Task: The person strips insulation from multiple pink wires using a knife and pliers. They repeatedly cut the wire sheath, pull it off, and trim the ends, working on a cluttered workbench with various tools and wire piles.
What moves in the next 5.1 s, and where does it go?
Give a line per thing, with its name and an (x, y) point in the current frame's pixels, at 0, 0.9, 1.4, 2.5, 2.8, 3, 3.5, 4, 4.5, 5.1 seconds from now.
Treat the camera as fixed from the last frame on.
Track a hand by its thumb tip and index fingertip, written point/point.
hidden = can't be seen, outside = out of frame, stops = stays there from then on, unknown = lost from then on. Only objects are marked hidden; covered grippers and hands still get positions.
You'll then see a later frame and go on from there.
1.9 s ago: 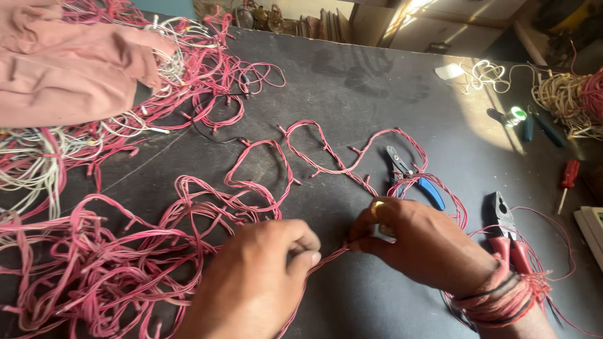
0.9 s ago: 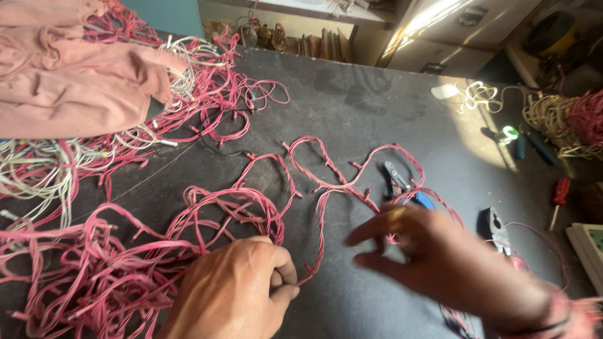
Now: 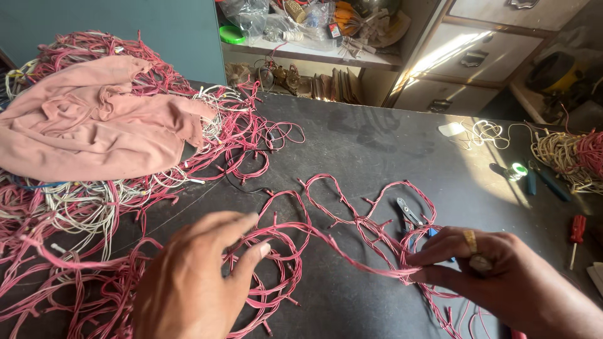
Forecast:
pink twisted string-light wire: (292, 228) (303, 265) (285, 260) stops
slim black-tipped hand tool: (479, 265) (457, 255) (368, 308) (383, 289) (403, 279) (371, 289) (365, 295) stops
left hand: (261, 243)/(250, 209) (291, 284)/(283, 284) (333, 331)/(321, 319) (323, 313)/(318, 301) (322, 304)/(317, 297) (320, 306)/(318, 297) (311, 319)/(307, 300) (313, 317)/(311, 300) stops
right hand: (424, 279)/(415, 264) (418, 263)/(413, 246) (352, 317)/(344, 313) (355, 287)/(348, 282) (472, 221)/(439, 239) (437, 240)/(412, 257) (429, 247)/(406, 267) (424, 243)/(402, 270) (426, 244)/(404, 271) (422, 246)/(399, 269)

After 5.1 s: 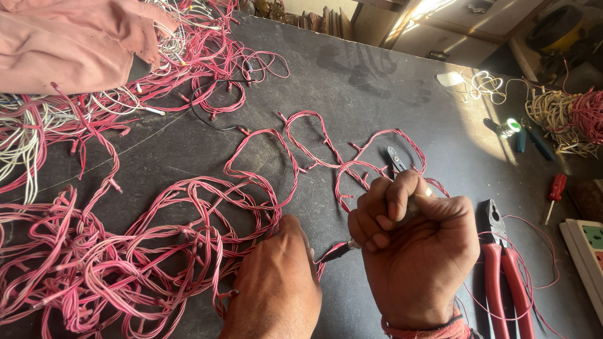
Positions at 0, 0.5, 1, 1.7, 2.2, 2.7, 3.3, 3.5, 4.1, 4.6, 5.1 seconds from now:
slim black-tipped hand tool: (354, 243) (354, 243) (355, 243) (355, 240) (351, 240) (349, 240) (346, 240) (349, 238) (351, 240) (352, 239) (436, 191)
left hand: (296, 266)/(294, 249) (295, 267)/(290, 248) (296, 268)/(292, 247) (292, 265)/(288, 244) (296, 266)/(290, 248) (293, 258)/(289, 244) (294, 257)/(290, 244) (290, 264)/(289, 245) (289, 260)/(285, 239) (286, 259)/(283, 238) (291, 263)/(287, 233)
right hand: (431, 190)/(401, 216) (433, 191)/(403, 216) (434, 189)/(404, 216) (431, 193)/(400, 211) (422, 189)/(392, 208) (418, 190)/(388, 210) (413, 190)/(381, 209) (417, 188)/(388, 205) (425, 191)/(394, 209) (431, 193)/(399, 211) (451, 154)/(426, 190)

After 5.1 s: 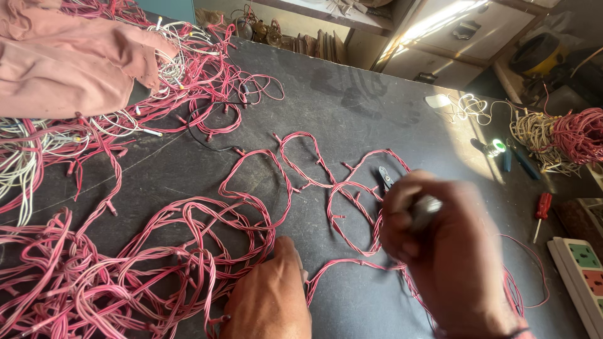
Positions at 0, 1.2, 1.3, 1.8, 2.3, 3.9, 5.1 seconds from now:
pink twisted string-light wire: (259, 224) (269, 236) (262, 270) (308, 235) (285, 223) (214, 249) (181, 218)
slim black-tipped hand tool: (419, 215) (447, 221) (463, 216) (501, 207) (417, 229) (526, 211) (387, 249)
left hand: (283, 285)/(279, 255) (276, 205)/(268, 197) (268, 244)/(259, 214) (292, 240)/(287, 230) (288, 221)/(278, 176) (46, 125)/(18, 80) (319, 256)/(310, 251)
right hand: (432, 180)/(410, 214) (407, 225)/(404, 212) (422, 221)/(420, 209) (439, 212)/(440, 188) (374, 233)/(366, 210) (482, 196)/(477, 185) (342, 240)/(333, 218)

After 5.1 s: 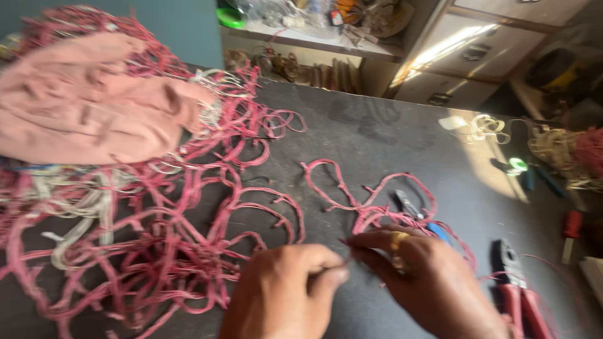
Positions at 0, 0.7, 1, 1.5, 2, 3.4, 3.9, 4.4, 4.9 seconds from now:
pink twisted string-light wire: (221, 240) (240, 258) (234, 258) (232, 262) (233, 262) (232, 261) (231, 262) stops
slim black-tipped hand tool: (399, 264) (370, 280) (368, 279) (364, 285) (365, 282) (378, 272) (358, 274) stops
left hand: (339, 271)/(331, 267) (321, 335)/(311, 290) (314, 324)/(305, 260) (306, 293)/(312, 272) (303, 295)/(298, 262) (300, 290)/(301, 269) (301, 286)/(300, 267) (301, 288)/(303, 277) (302, 291)/(304, 284)
right hand: (359, 256)/(350, 236) (353, 291)/(340, 279) (344, 286)/(331, 273) (344, 291)/(328, 282) (335, 295)/(337, 286) (444, 222)/(419, 243) (428, 240)/(406, 257) (424, 237)/(402, 256) (424, 238)/(401, 256)

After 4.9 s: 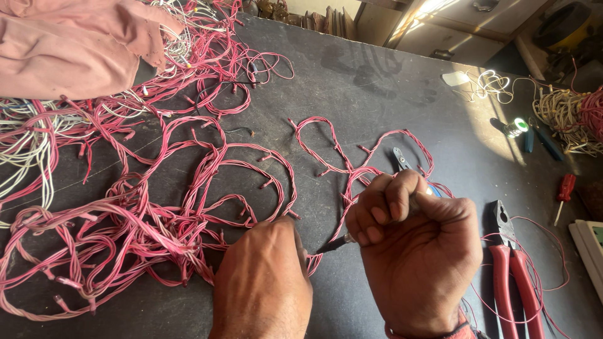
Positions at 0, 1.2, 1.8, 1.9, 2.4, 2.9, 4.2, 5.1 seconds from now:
pink twisted string-light wire: (200, 220) (199, 221) (200, 220) (199, 220) (198, 221) (202, 215) (309, 245) (286, 213)
slim black-tipped hand tool: (350, 237) (349, 239) (348, 239) (349, 239) (348, 240) (350, 233) (412, 211) (460, 195)
left hand: (286, 253)/(288, 245) (285, 251)/(285, 243) (285, 249)/(286, 238) (285, 250)/(286, 240) (283, 251)/(285, 238) (287, 251)/(289, 230) (303, 165)/(286, 167) (267, 224)/(268, 206)
right hand: (436, 195)/(406, 216) (433, 194)/(405, 216) (431, 196)/(403, 216) (434, 195)/(406, 217) (432, 193)/(404, 217) (429, 187)/(395, 205) (389, 222)/(383, 215) (427, 194)/(426, 186)

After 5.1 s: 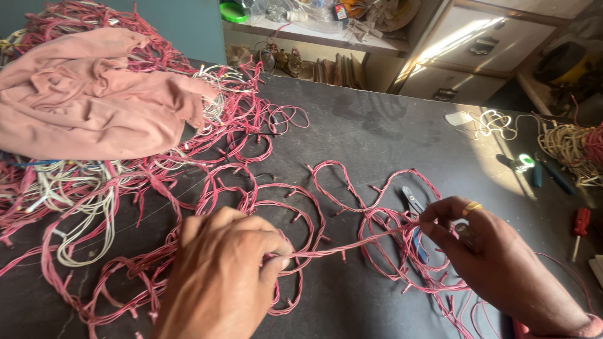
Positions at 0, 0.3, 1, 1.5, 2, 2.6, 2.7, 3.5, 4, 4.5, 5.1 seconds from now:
pink twisted string-light wire: (301, 254) (302, 258) (267, 269) (256, 261) (226, 265) (228, 239) (207, 227) (288, 246) (301, 255) (298, 273) (305, 287)
slim black-tipped hand tool: (462, 232) (361, 272) (369, 279) (380, 280) (427, 254) (451, 253) (461, 250) (481, 243) (467, 245) (446, 258) (362, 296)
left hand: (285, 265)/(285, 250) (289, 267)/(287, 258) (247, 237)/(242, 233) (204, 211)/(196, 212) (166, 192)/(160, 176) (117, 207)/(122, 201) (80, 187)/(81, 180) (278, 265)/(272, 227) (263, 267)/(260, 255) (278, 291)/(274, 281) (294, 300)/(281, 296)
right hand: (431, 231)/(430, 223) (332, 271)/(322, 243) (330, 278)/(324, 262) (340, 280)/(331, 266) (388, 255)/(378, 237) (407, 256)/(396, 239) (418, 255)/(405, 237) (438, 245)/(434, 236) (424, 247)/(417, 241) (397, 266)/(388, 257) (330, 297)/(317, 284)

